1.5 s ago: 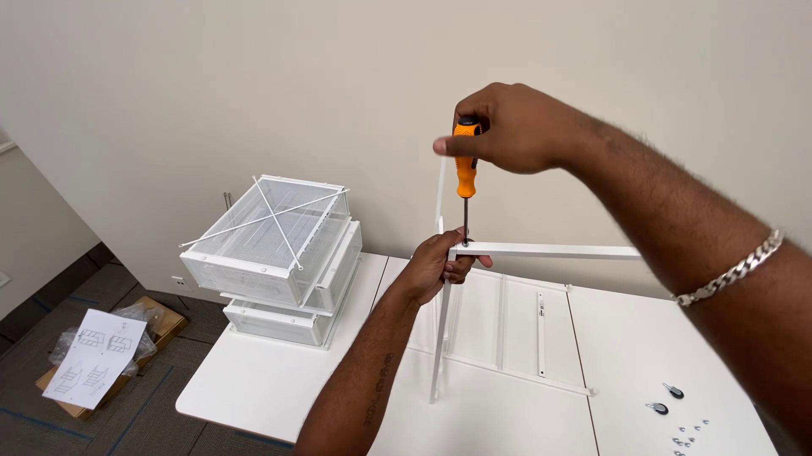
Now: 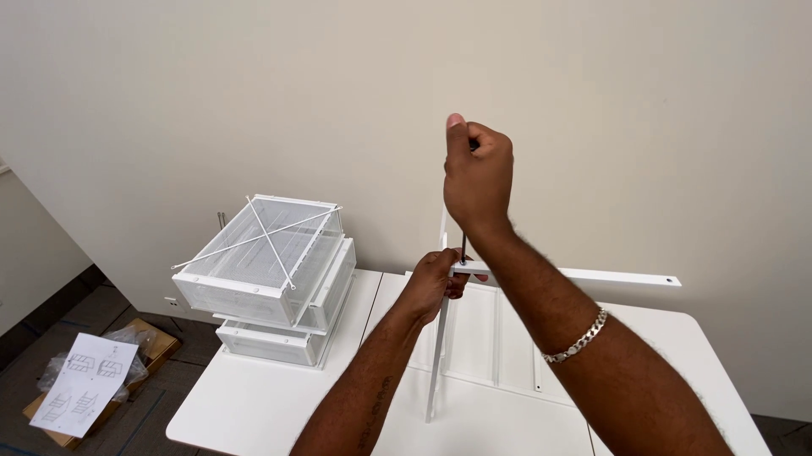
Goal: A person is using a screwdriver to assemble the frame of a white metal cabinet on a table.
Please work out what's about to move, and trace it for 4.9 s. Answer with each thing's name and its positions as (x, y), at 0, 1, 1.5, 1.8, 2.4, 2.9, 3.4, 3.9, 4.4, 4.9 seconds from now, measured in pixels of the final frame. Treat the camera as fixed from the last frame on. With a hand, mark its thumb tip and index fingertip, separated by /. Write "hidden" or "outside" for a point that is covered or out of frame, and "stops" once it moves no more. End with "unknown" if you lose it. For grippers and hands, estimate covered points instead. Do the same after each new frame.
orange-handled screwdriver: (466, 190) (452, 191) (457, 197) (461, 196) (457, 198) (462, 197) (455, 196) (463, 200) (461, 232) (459, 197)
white metal crossbar: (567, 275) (552, 263) (561, 276) stops
left hand: (461, 251)/(471, 269) (451, 252)/(468, 267) (450, 243)/(466, 265) (476, 271)/(471, 257) (490, 275)/(455, 261) (487, 274)/(453, 264) stops
right hand: (459, 119)/(450, 161) (443, 127)/(451, 157) (455, 126)/(453, 158) (457, 127)/(454, 160) (452, 128)/(450, 161) (466, 126)/(454, 160) (456, 135)/(432, 124) (452, 128)/(466, 159) (478, 129)/(457, 158) (452, 138)/(439, 163)

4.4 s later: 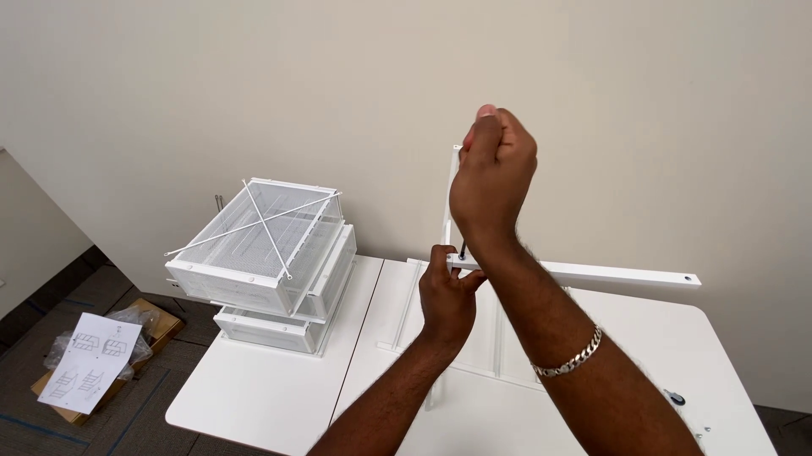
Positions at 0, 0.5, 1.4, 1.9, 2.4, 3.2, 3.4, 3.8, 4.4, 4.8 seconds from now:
orange-handled screwdriver: (467, 228) (466, 189) (463, 191) (456, 191) (470, 194) (462, 194) (460, 200) (469, 232) (492, 144) (507, 169)
left hand: (495, 271)/(460, 258) (496, 268)/(461, 262) (492, 270)/(457, 261) (498, 271)/(462, 260) (498, 269)/(461, 263) (495, 269)/(456, 262) (492, 268)/(453, 260) (493, 267)/(458, 258) (478, 266)/(455, 260) (498, 266)/(455, 258)
right hand: (490, 112)/(465, 145) (460, 122)/(445, 151) (469, 114)/(457, 147) (452, 115)/(437, 132) (462, 118)/(479, 148) (449, 109)/(459, 142) (455, 112)/(454, 146) (485, 114)/(466, 145) (488, 114)/(467, 149) (535, 75)/(533, 115)

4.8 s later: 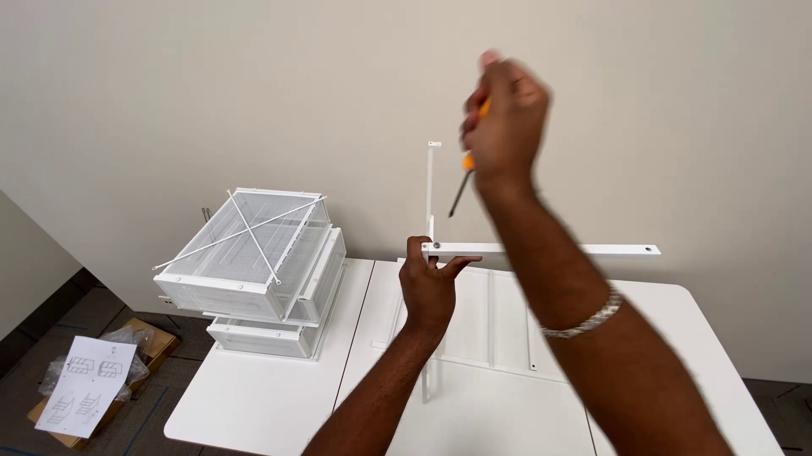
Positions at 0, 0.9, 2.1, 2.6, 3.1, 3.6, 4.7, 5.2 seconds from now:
orange-handled screwdriver: (471, 157) (638, 391) (644, 359) (671, 305) (713, 271) (690, 302) (676, 317) (666, 306)
white metal crossbar: (542, 250) (522, 255) (507, 262) (462, 255) (445, 257) (469, 262) (519, 267) (523, 262)
white ladder-like side frame: (429, 294) (418, 301) (414, 297) (384, 297) (382, 298) (396, 298) (421, 297) (423, 296)
white ladder-like side frame: (488, 320) (488, 320) (516, 293) (548, 273) (608, 276) (591, 305) (603, 303) (589, 297)
small silver screw: (436, 246) (418, 248) (413, 246) (361, 254) (338, 259) (366, 253) (410, 250) (417, 245)
left hand: (477, 254)/(436, 249) (460, 254)/(417, 252) (448, 255)/(406, 256) (394, 259)/(354, 263) (377, 257)/(342, 264) (402, 259)/(368, 264) (447, 258)/(411, 257) (449, 251)/(419, 254)
right hand: (488, 66)/(490, 104) (620, 336)/(615, 342) (627, 343)/(627, 336) (645, 292)/(646, 284) (674, 251)/(676, 255) (642, 291)/(641, 278) (650, 295)/(638, 272) (637, 287)/(621, 253)

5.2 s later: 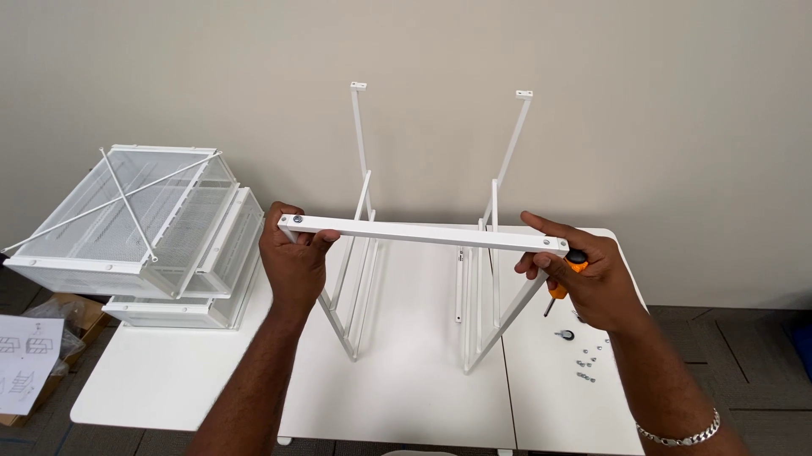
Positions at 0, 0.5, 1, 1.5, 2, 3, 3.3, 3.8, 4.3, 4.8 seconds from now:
orange-handled screwdriver: (566, 276) (559, 288) (561, 279) (563, 285) (563, 296) (629, 342) (613, 342) (628, 317) (670, 242) (604, 212)
white metal crossbar: (420, 233) (424, 233) (428, 225) (427, 223) (423, 226) (497, 224) (530, 237) (496, 212) (419, 222) (417, 217)
white ladder-like side frame: (495, 266) (500, 263) (508, 261) (510, 266) (499, 269) (583, 228) (589, 227) (591, 220) (546, 226) (519, 244)
small silver screw: hidden hidden hidden hidden hidden (608, 338) (603, 338) (612, 315) (624, 216) (554, 218)
left hand: (336, 223)/(305, 228) (287, 218)/(290, 207) (308, 221)/(309, 203) (506, 306)/(484, 257) (586, 248)/(545, 233) (552, 226)/(523, 220) (555, 230)/(516, 230) (564, 227)/(531, 224) (557, 226)/(536, 219) (562, 224)/(543, 218)
right hand: (539, 256)/(527, 219) (520, 280)/(533, 241) (531, 270)/(533, 253) (531, 271)/(535, 256) (543, 286)/(547, 281) (620, 342)/(613, 334) (607, 338)/(597, 333) (619, 316)/(610, 314) (627, 219)/(622, 210) (564, 217)/(553, 213)

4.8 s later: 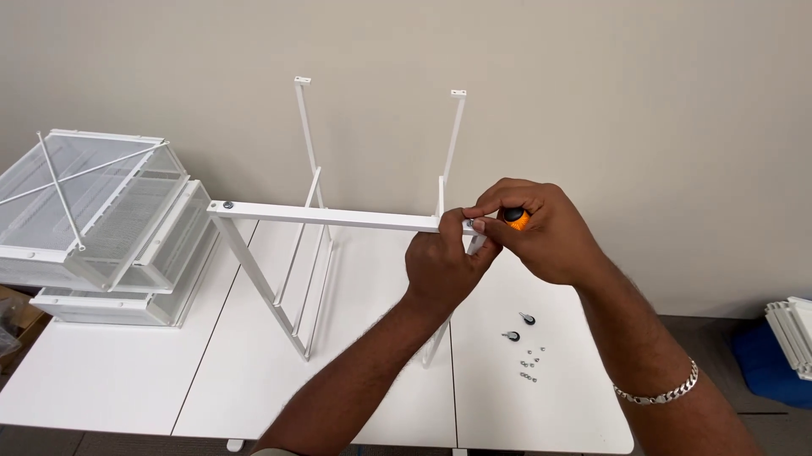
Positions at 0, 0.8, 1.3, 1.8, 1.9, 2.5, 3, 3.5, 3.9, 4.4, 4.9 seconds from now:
orange-handled screwdriver: (513, 219) (503, 255) (498, 259) (504, 254) (504, 254) (550, 238) (518, 122) (504, 126) (497, 136) (488, 141) (488, 149)
white ladder-like side frame: (441, 247) (430, 260) (431, 260) (435, 257) (436, 257) (440, 257) (443, 257) (443, 260) stops
right hand: (478, 223)/(468, 219) (474, 234)/(459, 226) (473, 235)/(459, 227) (474, 232)/(463, 217) (475, 232)/(463, 216) (546, 200)/(546, 201) (512, 97)/(528, 37) (491, 106)/(502, 56) (496, 123)/(495, 63) (481, 99)/(479, 66) (486, 103)/(496, 114)

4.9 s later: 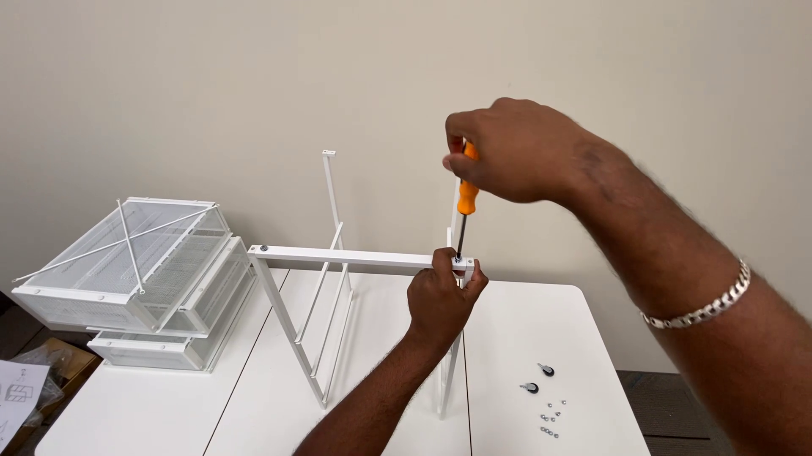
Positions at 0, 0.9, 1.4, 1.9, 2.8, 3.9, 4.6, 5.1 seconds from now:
right hand: (462, 159)/(473, 166) (455, 177)/(482, 166) (456, 184)/(476, 153) (449, 159)/(483, 153) (446, 173)/(484, 167) (438, 175)/(472, 175) (448, 161)/(485, 168) (453, 173)/(471, 180)

